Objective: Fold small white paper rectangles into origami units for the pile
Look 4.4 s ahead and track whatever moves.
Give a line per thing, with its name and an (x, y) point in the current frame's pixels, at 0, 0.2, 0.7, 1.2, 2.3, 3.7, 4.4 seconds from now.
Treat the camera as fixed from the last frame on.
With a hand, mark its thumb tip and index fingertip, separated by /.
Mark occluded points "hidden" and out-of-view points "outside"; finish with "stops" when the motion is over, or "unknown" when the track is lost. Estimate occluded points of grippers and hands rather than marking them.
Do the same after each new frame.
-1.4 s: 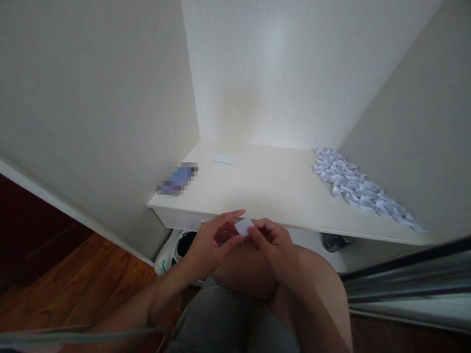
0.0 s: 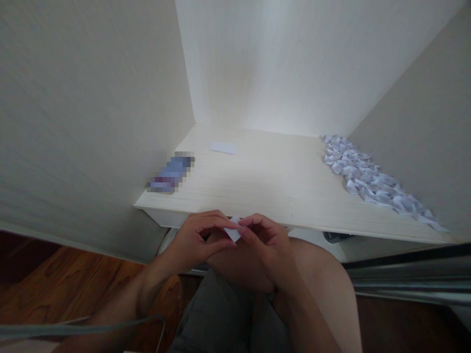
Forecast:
small folded white paper unit: (235, 229) (237, 231) (245, 234) (248, 235) (250, 239) (254, 238) (248, 241)
left hand: (235, 244)/(241, 229) (238, 244)/(242, 228) (245, 244)/(248, 230) (246, 248)/(250, 233) (250, 247)/(246, 244) (255, 236)/(255, 231) (252, 239)/(251, 235)
right hand: (238, 227)/(239, 225) (241, 230)/(242, 225) (247, 237)/(247, 229) (253, 238)/(252, 242) (258, 243)/(258, 252) (258, 233)/(260, 235) (250, 237)/(252, 234)

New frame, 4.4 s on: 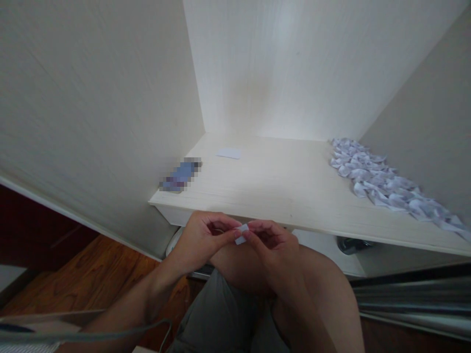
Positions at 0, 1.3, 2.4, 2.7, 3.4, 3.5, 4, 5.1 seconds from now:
small folded white paper unit: (241, 233) (238, 243) (249, 243) (251, 240) (254, 238) (256, 238) (250, 242) outside
left hand: (245, 231)/(245, 229) (240, 249)/(240, 239) (247, 246)/(252, 242) (251, 242)/(253, 237) (260, 237)/(256, 232) (262, 237)/(257, 233) (257, 243)/(254, 241) unknown
right hand: (243, 229)/(246, 227) (239, 246)/(239, 242) (250, 243)/(248, 246) (250, 241)/(249, 243) (259, 234)/(257, 240) (259, 235)/(257, 240) (256, 240)/(251, 250) outside

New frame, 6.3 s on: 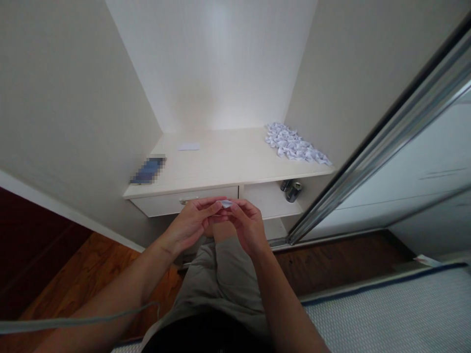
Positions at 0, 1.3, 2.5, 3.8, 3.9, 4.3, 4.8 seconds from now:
small folded white paper unit: (226, 204) (222, 188) (207, 195) (214, 193) (213, 194) (212, 197) (211, 201)
left hand: (226, 202)/(228, 198) (220, 184)/(221, 181) (208, 190)/(210, 191) (213, 192)/(212, 187) (212, 192)/(211, 187) (212, 195)/(210, 191) (212, 200)/(210, 194)
right hand: (232, 203)/(229, 202) (226, 190)/(225, 192) (213, 195)/(214, 193) (216, 193)/(219, 188) (215, 194)/(218, 189) (213, 194)/(215, 192) (212, 198)/(213, 196)

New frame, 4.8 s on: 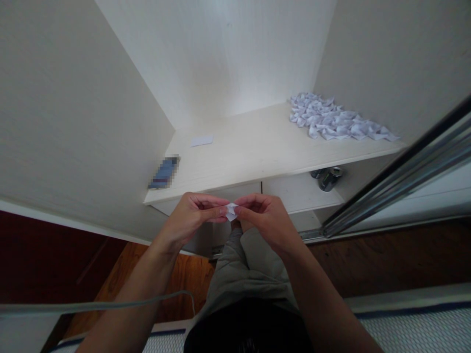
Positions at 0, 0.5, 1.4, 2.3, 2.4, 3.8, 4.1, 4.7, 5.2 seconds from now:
small folded white paper unit: (231, 211) (232, 210) (236, 208) (237, 203) (237, 202) (240, 196) (243, 198) (243, 199) (242, 203)
left hand: (231, 211)/(229, 202) (233, 209)/(231, 202) (238, 210)/(237, 201) (239, 203)/(239, 198) (238, 201)/(238, 195) (239, 196)/(237, 189) (245, 198)/(243, 194) (240, 202)/(244, 199) (237, 205)/(245, 202)
right hand: (231, 208)/(232, 205) (233, 208)/(233, 204) (239, 205)/(234, 204) (241, 202)/(235, 201) (241, 201)/(235, 200) (243, 196)/(239, 196) (247, 197)/(241, 197) (246, 200)/(242, 199) (244, 202)/(240, 202)

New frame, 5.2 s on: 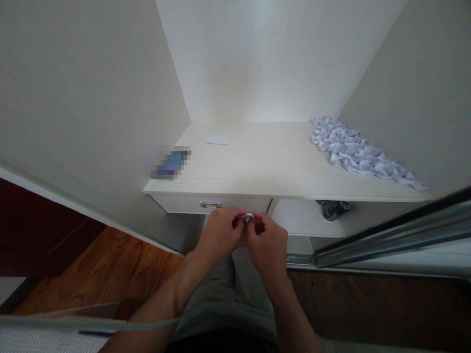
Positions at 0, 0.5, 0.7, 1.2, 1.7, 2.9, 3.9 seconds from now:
small folded white paper unit: (249, 218) (248, 223) (249, 221) (258, 221) (246, 242) (250, 261) (267, 237)
left hand: (243, 218)/(251, 217) (243, 223)/(246, 222) (247, 224)/(251, 221) (250, 222)/(257, 225) (247, 235)/(247, 244) (239, 264)/(246, 268) (259, 233)/(262, 243)
right hand: (252, 217)/(246, 216) (250, 224)/(245, 219) (253, 222)/(249, 219) (258, 222)/(253, 219) (255, 242)/(247, 242) (263, 267)/(256, 275) (282, 241)/(272, 247)

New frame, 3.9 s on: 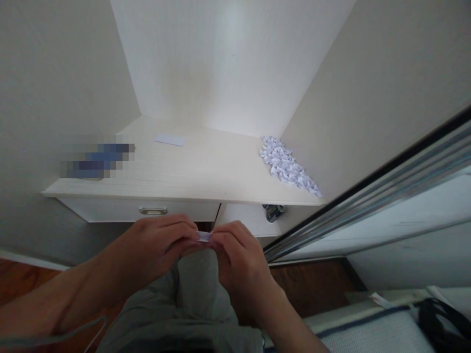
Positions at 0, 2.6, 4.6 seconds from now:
small folded white paper unit: (204, 237) (262, 133) hidden
right hand: (218, 240)/(207, 247) (258, 138)/(262, 133) (172, 142)/(174, 134)

